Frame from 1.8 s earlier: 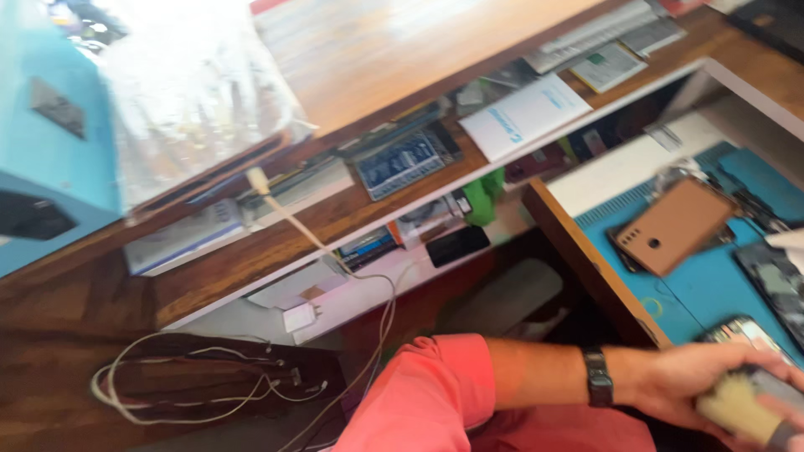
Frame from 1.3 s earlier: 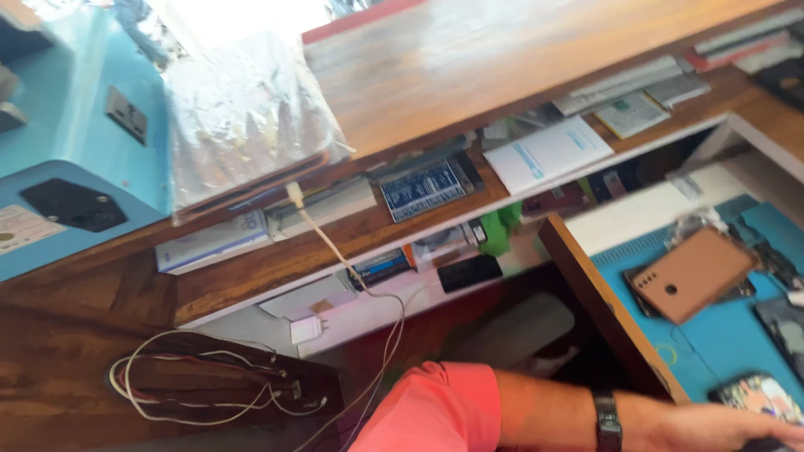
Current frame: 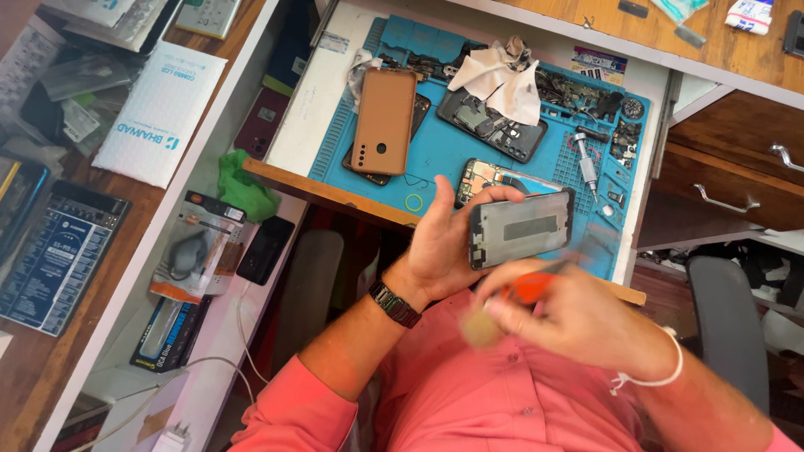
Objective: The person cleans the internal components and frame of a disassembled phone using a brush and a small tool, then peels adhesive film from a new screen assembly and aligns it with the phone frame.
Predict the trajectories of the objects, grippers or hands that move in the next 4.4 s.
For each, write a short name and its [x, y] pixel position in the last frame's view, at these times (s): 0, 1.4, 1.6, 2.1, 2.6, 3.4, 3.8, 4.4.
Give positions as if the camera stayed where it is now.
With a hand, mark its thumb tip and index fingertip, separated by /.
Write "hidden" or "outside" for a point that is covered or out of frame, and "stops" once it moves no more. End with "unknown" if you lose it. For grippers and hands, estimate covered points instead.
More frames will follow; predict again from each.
gray phone frame: [520, 229] [503, 205] [502, 203] [502, 206] [492, 204] [477, 211] [476, 194] [527, 156]
red-handled brush: [518, 294] outside stops
black smartphone: hidden outside outside outside outside outside [739, 389] [659, 404]
left hand: [434, 170]/[520, 194] [405, 162]/[481, 179] [405, 164]/[482, 180] [407, 162]/[482, 184] [395, 161]/[471, 181] [382, 170]/[459, 185] [374, 157]/[456, 168] [413, 121]/[500, 125]
right hand: [492, 298]/[482, 277] outside outside outside outside outside [732, 412]/[689, 329] [656, 435]/[642, 405]

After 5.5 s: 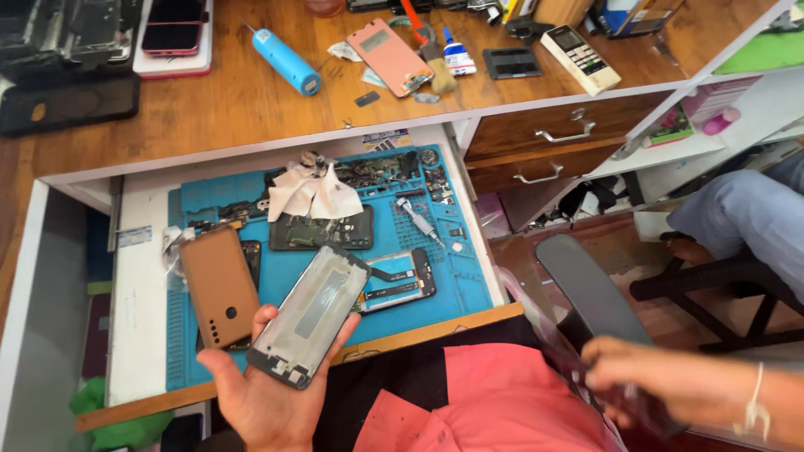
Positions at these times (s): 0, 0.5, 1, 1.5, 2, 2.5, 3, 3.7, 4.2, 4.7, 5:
black smartphone: [622, 395] [614, 259] [608, 143] [602, 44] [593, 48] [595, 48] [597, 52] [583, 53] stops
left hand: [195, 361]/[273, 318] [204, 352]/[281, 317] stops

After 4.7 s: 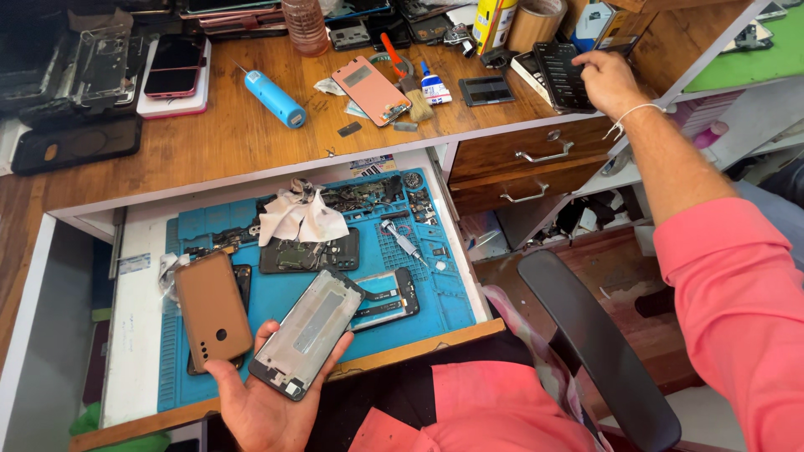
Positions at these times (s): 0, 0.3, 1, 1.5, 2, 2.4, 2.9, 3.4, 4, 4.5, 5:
gray phone frame: [306, 334] [305, 336] [303, 338] [302, 340] [303, 337] [302, 338] [290, 339] [336, 359] [284, 357] [317, 355] [306, 349]
left hand: [198, 367]/[275, 328] [196, 368]/[273, 331] [194, 370]/[273, 333] [194, 371]/[272, 332] [193, 372]/[272, 332] [193, 371]/[270, 332] [202, 356]/[259, 313] [204, 348]/[290, 320] [206, 344]/[243, 293] [248, 332]/[283, 296] [239, 322]/[269, 290]
right hand: [587, 65]/[576, 62] [585, 69]/[574, 63] [581, 76]/[565, 70] [582, 71]/[564, 65] [587, 81]/[570, 73] [586, 78]/[576, 68] [530, 118]/[529, 111] [385, 315]/[373, 325] [348, 229]/[350, 210] [348, 159]/[350, 148] [264, 319]/[259, 311]

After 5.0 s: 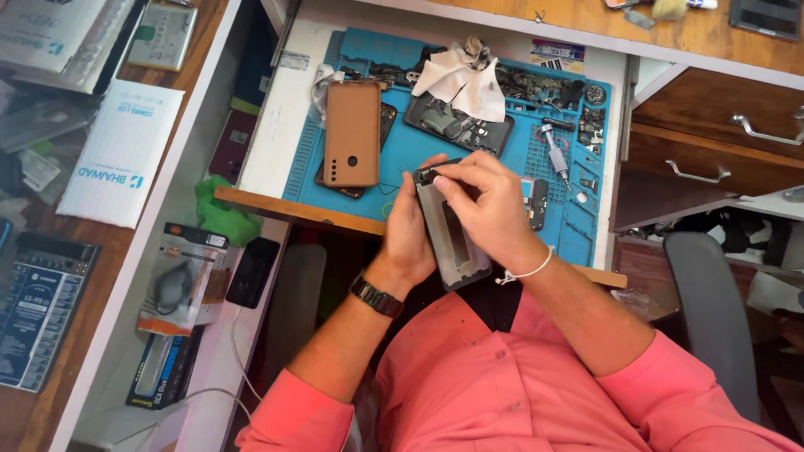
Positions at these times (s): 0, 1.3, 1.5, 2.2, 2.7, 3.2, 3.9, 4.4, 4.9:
left hand: [405, 171]/[444, 156] [408, 176]/[453, 169] [409, 175]/[451, 168] [407, 177]/[447, 167] [407, 177]/[449, 169] [407, 174]/[452, 169] stops
right hand: [440, 180]/[439, 171] [430, 175]/[426, 169] [429, 177]/[425, 171] [423, 178]/[421, 174] [426, 177]/[426, 172] [421, 178]/[419, 174] [427, 176]/[426, 169] [428, 184]/[425, 176] [432, 178]/[428, 171]

